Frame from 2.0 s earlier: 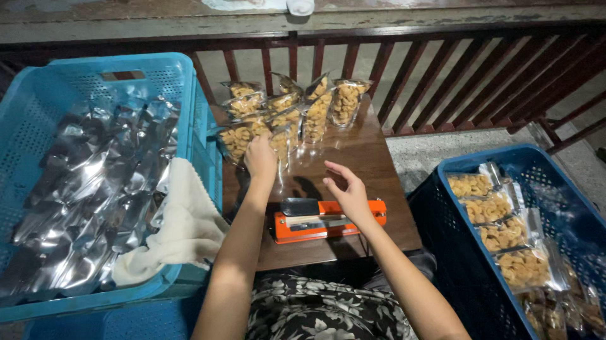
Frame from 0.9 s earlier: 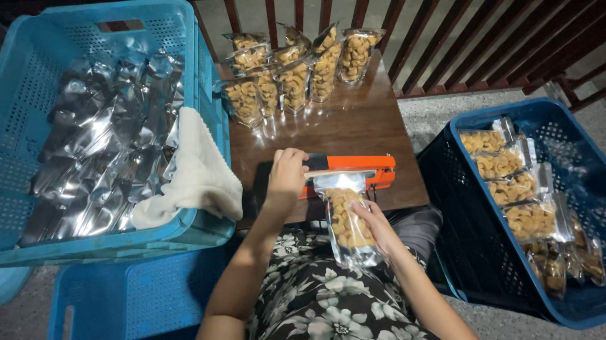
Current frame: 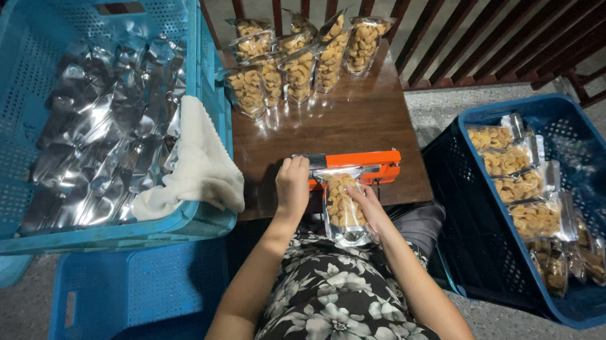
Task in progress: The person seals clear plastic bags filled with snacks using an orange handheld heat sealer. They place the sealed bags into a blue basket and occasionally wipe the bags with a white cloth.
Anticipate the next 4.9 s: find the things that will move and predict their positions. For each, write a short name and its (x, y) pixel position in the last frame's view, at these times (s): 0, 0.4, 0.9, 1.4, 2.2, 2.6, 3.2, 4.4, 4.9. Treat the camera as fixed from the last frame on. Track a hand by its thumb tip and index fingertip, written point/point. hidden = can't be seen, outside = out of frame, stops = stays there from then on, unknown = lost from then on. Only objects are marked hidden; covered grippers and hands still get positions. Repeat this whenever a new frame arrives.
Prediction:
clear bag of snacks: (345, 204) (345, 205) (346, 206) (346, 206) (345, 205) (350, 207) (405, 214) (573, 260) (584, 265)
left hand: (303, 169)/(306, 164) (304, 170)/(307, 165) (304, 172)/(308, 164) (305, 172)/(308, 167) (305, 171)/(308, 166) (306, 173)/(311, 164) (383, 205)/(381, 194) (538, 270)/(541, 265) (500, 229)/(504, 227)
right hand: (350, 188)/(351, 186) (350, 188)/(351, 187) (350, 188)/(350, 186) (350, 189)/(350, 187) (349, 188)/(349, 187) (353, 189)/(351, 187) (404, 204)/(399, 195) (558, 259)/(577, 268) (546, 251)/(579, 268)

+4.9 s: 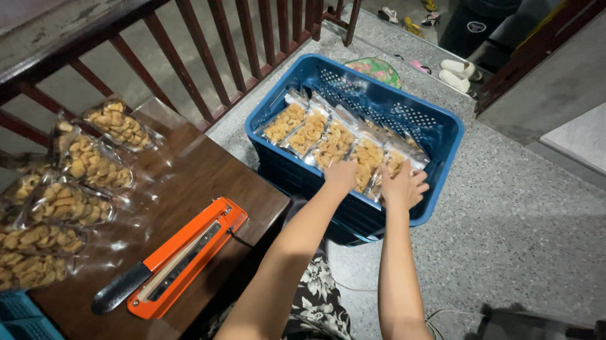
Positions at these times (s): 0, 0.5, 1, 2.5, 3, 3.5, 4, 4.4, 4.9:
clear bag of snacks: (398, 166) (401, 165) (405, 170) (397, 176) (389, 189) stops
clear bag of snacks: (30, 271) (30, 271) (30, 271) (30, 271) (14, 267) outside (154, 294) (220, 295) (210, 294)
left hand: (350, 176)/(352, 171) (332, 151)/(326, 142) (324, 154)/(321, 143) (212, 158)/(193, 147) outside outside (69, 285)/(60, 272) (116, 299)/(102, 296) (126, 302)/(112, 299)
right hand: (381, 169)/(407, 162) (377, 176)/(385, 163) (357, 173)/(361, 159) (365, 167)/(374, 154) (178, 219)/(171, 208) (122, 277)/(104, 259) (159, 308)/(153, 259) (205, 292)/(207, 284) (194, 290)/(194, 279)

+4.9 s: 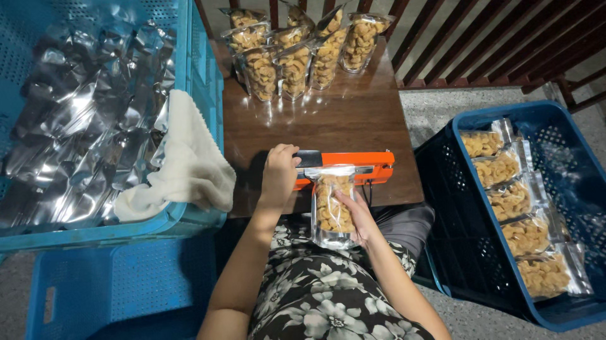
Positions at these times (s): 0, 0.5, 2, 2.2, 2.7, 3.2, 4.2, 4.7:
clear bag of snacks: (334, 206) (337, 205) (335, 207) (336, 207) (376, 222) (419, 236) (517, 145) (501, 132)
left hand: (299, 159)/(296, 149) (296, 160)/(295, 151) (295, 161)/(293, 152) (296, 162)/(294, 151) (358, 162)/(356, 141) (391, 193)/(400, 182) (491, 140)/(488, 141) (480, 139)/(476, 134)
right hand: (338, 194)/(335, 186) (340, 193)/(336, 187) (339, 195)/(336, 188) (342, 195)/(336, 189) (388, 217)/(379, 199) (497, 246)/(451, 228) (532, 151)/(543, 163) (518, 132)/(527, 133)

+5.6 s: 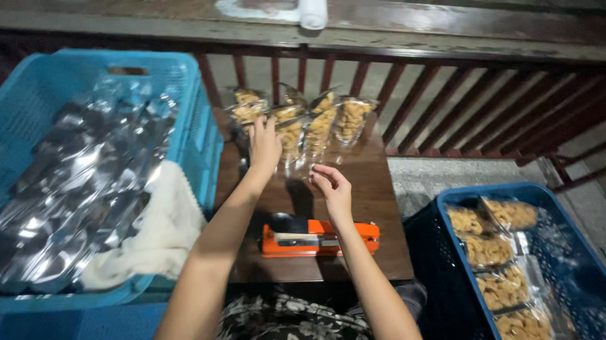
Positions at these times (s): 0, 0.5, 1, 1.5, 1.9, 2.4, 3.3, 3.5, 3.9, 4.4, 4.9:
clear bag of snacks: (288, 135) (290, 148) (322, 242) (327, 281) (324, 282) (327, 283) (326, 284) (325, 284) (324, 284) (330, 282) (367, 305)
left hand: (280, 138)/(275, 121) (273, 137)/(278, 124) (307, 183)/(306, 181) (295, 221)/(290, 209) (290, 225)/(285, 214) (289, 228)/(284, 218) (288, 229)/(279, 219) (289, 228)/(279, 219) (289, 227)/(279, 221) (297, 222)/(299, 197) (369, 262)/(370, 242)
right hand: (317, 177)/(316, 169) (311, 186)/(316, 171) (326, 265)/(350, 227) (333, 282)/(338, 268) (331, 284)/(337, 266) (334, 283)/(340, 266) (332, 285)/(339, 267) (331, 286)/(338, 267) (322, 289)/(339, 267) (332, 292)/(340, 271) (377, 333)/(386, 290)

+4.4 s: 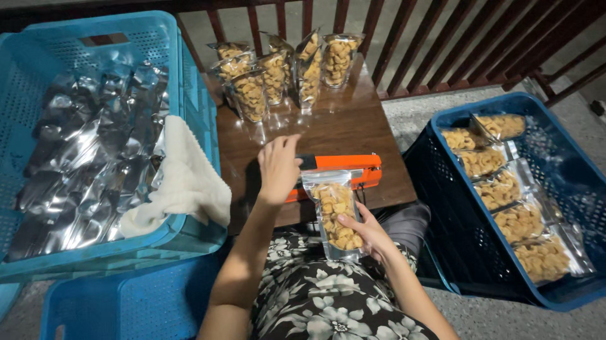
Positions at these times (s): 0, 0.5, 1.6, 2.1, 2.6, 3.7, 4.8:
clear bag of snacks: (337, 213) (375, 225) (511, 184) (503, 159) (532, 155) stops
clear bag of snacks: (250, 96) (250, 96) (250, 96) (250, 96) (250, 96) (253, 95) (340, 217)
left hand: (299, 161)/(297, 136) (371, 187)/(369, 172) (486, 181)/(475, 170) (480, 155)/(476, 151) (471, 147)/(472, 140) (233, 90)/(228, 82) (302, 158)/(297, 151)
right hand: (341, 217)/(345, 203) (386, 240)/(389, 207) (528, 190)/(541, 195) (518, 164)/(541, 169) (523, 145)/(529, 137) (290, 112)/(292, 97) (351, 212)/(344, 207)

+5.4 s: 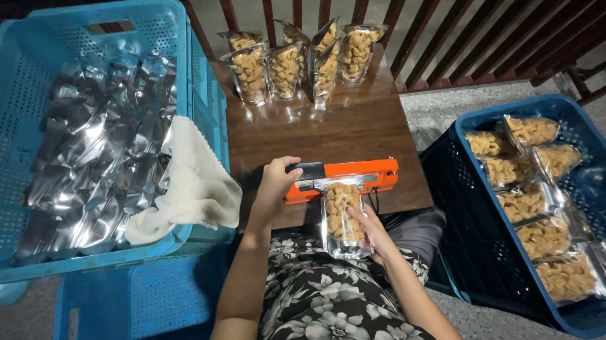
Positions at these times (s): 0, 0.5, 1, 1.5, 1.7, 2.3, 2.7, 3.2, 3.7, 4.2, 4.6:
clear bag of snacks: (345, 216) (342, 213) (342, 217) (343, 218) (343, 219) (344, 220) (364, 224) (424, 243) (547, 230) (587, 193) (584, 185)
left hand: (300, 170)/(296, 158) (300, 173)/(297, 161) (299, 173)/(297, 163) (297, 174)/(297, 165) (297, 174)/(297, 165) (294, 172)/(296, 163) (324, 159)/(328, 146) (403, 198)/(403, 190) (481, 209)/(480, 187) (538, 194)/(538, 176) (531, 183)/(531, 169)
right hand: (351, 210)/(347, 205) (352, 208)/(348, 204) (351, 210)/(346, 206) (351, 210)/(347, 206) (351, 211)/(348, 206) (347, 220)/(349, 209) (373, 225)/(365, 215) (450, 253)/(433, 229) (544, 242)/(547, 235) (585, 200)/(583, 205) (569, 192)/(570, 187)

